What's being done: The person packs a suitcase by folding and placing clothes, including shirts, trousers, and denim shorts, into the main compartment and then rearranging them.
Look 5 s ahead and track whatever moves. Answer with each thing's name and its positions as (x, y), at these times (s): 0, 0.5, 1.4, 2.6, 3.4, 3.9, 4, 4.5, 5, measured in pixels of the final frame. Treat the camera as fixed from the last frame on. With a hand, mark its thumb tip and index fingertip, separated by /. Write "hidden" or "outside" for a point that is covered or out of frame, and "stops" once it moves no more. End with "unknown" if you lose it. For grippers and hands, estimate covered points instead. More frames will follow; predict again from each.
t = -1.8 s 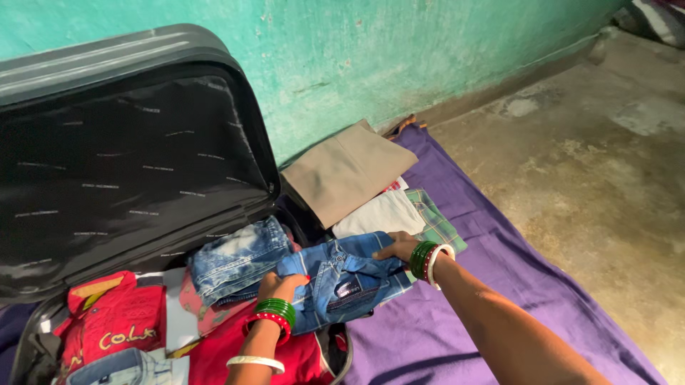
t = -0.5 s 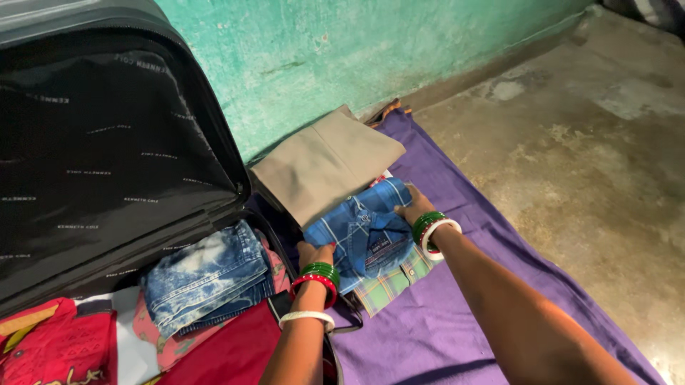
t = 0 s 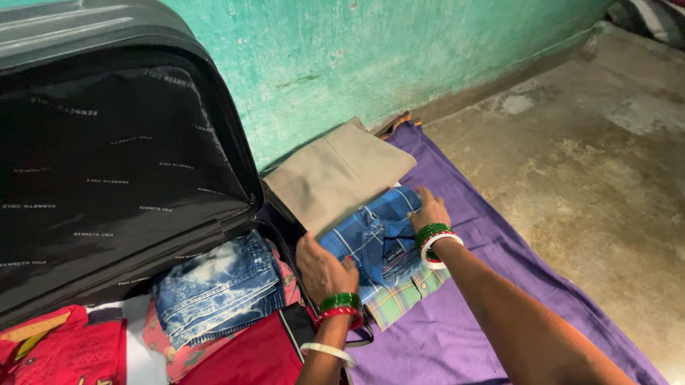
blue plaid shirt: (375, 242) (367, 247) (391, 236) stops
left hand: (348, 259)/(303, 240) (368, 269)/(346, 227) (358, 297)/(341, 252) outside/(117, 350) outside/(101, 348) (162, 368)/(170, 330) (162, 373)/(164, 333) outside/(147, 349) (173, 384)/(170, 346)
right hand: (408, 216)/(417, 186) (376, 222)/(381, 195) (374, 222)/(380, 193) (200, 288)/(202, 265) (155, 346)/(163, 333) (189, 321)/(195, 313) (202, 320)/(203, 310) (234, 298)/(233, 288) (210, 320)/(210, 283)

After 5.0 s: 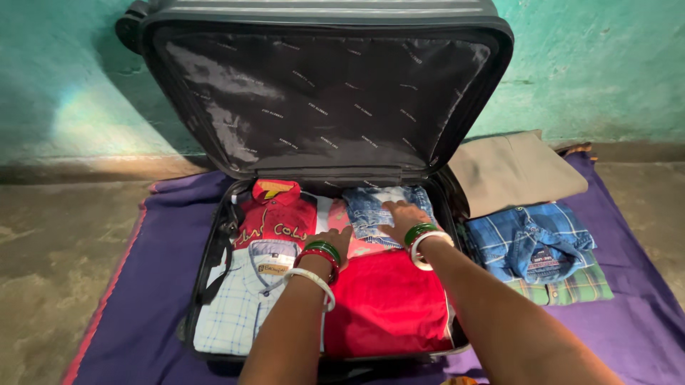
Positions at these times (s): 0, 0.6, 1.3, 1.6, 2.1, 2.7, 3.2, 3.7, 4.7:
faded denim shorts: (383, 213) (390, 211) (375, 197) (393, 208) (406, 221) (447, 236) (426, 257) (410, 241) (432, 236)
left hand: (341, 256)/(344, 232) (337, 257)/(344, 236) (342, 238)/(354, 200) (383, 220)/(355, 172) (376, 203)/(362, 187) (430, 199)/(440, 170) (441, 197)/(419, 180) (403, 165)/(383, 149) (411, 205)/(399, 151)
right hand: (379, 228)/(385, 204) (378, 242)/(372, 207) (400, 177)/(384, 173) (391, 162)/(383, 153) (445, 169)/(433, 150) (501, 179)/(497, 162) (439, 198)/(436, 164) (433, 242)/(436, 157) (514, 179)/(498, 146)

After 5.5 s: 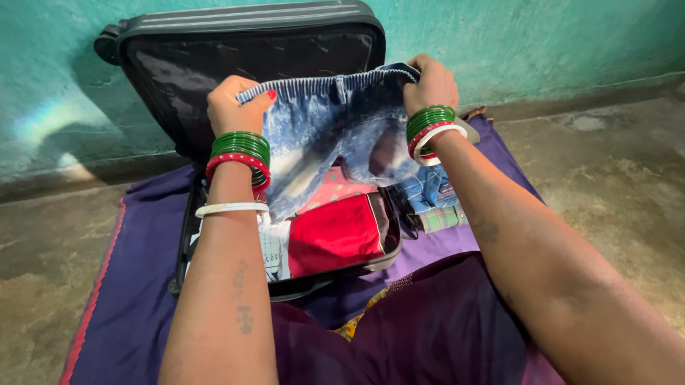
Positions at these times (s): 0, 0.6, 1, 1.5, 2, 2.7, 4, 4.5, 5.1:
faded denim shorts: (337, 130) (335, 123) (330, 163) (330, 166) (336, 176) (350, 184) (323, 143) (334, 170) (358, 192)
left hand: (273, 97)/(262, 94) (250, 69)/(243, 65) (259, 98)/(253, 95) (296, 106)/(292, 104) (309, 110)/(302, 100) (347, 124)/(342, 75) (244, 101)/(232, 95) (259, 125)/(256, 116) (330, 121)/(329, 108)
right hand: (404, 80)/(409, 69) (402, 62)/(404, 68) (376, 102)/(384, 100) (344, 109)/(347, 106) (337, 115)/(342, 109) (341, 107)/(333, 89) (394, 85)/(392, 79) (368, 93)/(366, 84) (339, 114)/(339, 101)

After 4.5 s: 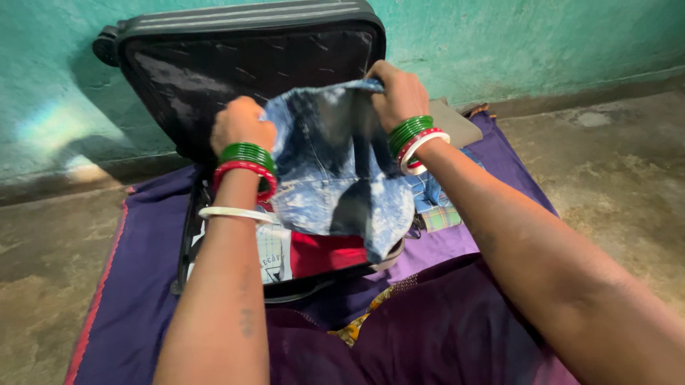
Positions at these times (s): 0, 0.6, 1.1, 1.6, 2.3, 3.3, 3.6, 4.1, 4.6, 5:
faded denim shorts: (337, 166) (362, 189) (346, 160) (349, 179) (324, 160) (368, 168) (368, 168) (360, 171) (357, 156) (370, 168)
left hand: (262, 121)/(259, 112) (333, 116)/(332, 103) (313, 98)/(307, 96) (336, 92)/(328, 88) (293, 63)/(294, 65) (328, 122)/(334, 114) (346, 123)/(349, 133) (336, 125)/(333, 115) (335, 118)/(323, 93) (344, 116)/(347, 100)
right hand: (372, 88)/(370, 79) (342, 109)/(343, 96) (370, 87)/(366, 81) (345, 92)/(348, 83) (388, 172)/(383, 154) (379, 86)/(374, 81) (370, 90)/(374, 75) (334, 121)/(334, 93) (372, 104)/(366, 89) (365, 103)/(355, 92)

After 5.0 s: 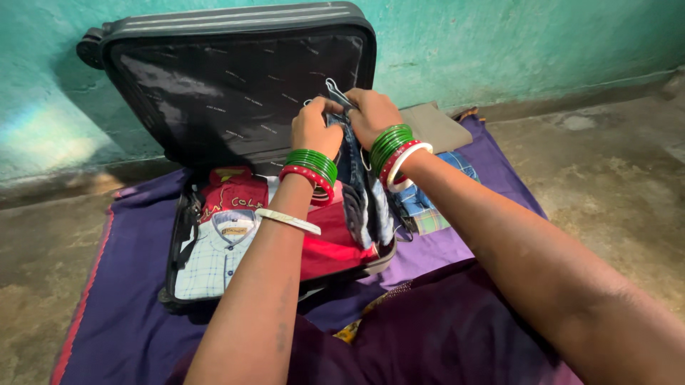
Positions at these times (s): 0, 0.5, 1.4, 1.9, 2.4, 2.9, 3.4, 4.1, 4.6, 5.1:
faded denim shorts: (361, 176) (363, 178) (359, 184) (357, 184) (347, 181) (347, 181) (328, 176) (330, 162) (326, 146) (320, 139)
left hand: (334, 125)/(337, 109) (343, 141)/(344, 123) (328, 128)/(328, 118) (345, 132)/(327, 124) (339, 117)/(316, 118) (337, 131)/(331, 117) (324, 117)/(321, 110) (312, 103)/(306, 91) (270, 96)/(259, 89) (269, 104)/(257, 101)
right hand: (354, 112)/(345, 101) (357, 119)/(344, 106) (335, 135)/(319, 121) (354, 135)/(328, 111) (354, 124)/(353, 114) (339, 129)/(342, 119) (355, 157)/(347, 146) (364, 171)/(365, 157) (375, 137)/(377, 128) (374, 130)/(380, 123)

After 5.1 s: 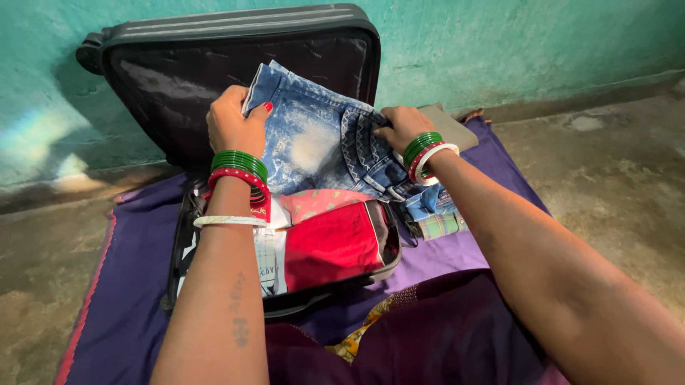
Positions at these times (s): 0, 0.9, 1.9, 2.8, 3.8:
faded denim shorts: (321, 141) (320, 174) (318, 211) (354, 202) (352, 203)
left hand: (268, 105)/(254, 102) (254, 145)/(234, 148) (274, 189)/(264, 189) (359, 177)/(360, 173) (315, 208)/(307, 210)
right hand: (377, 131)/(382, 123) (358, 159)/(361, 151) (381, 194)/(394, 203) (356, 165)/(358, 180) (378, 189)/(381, 177)

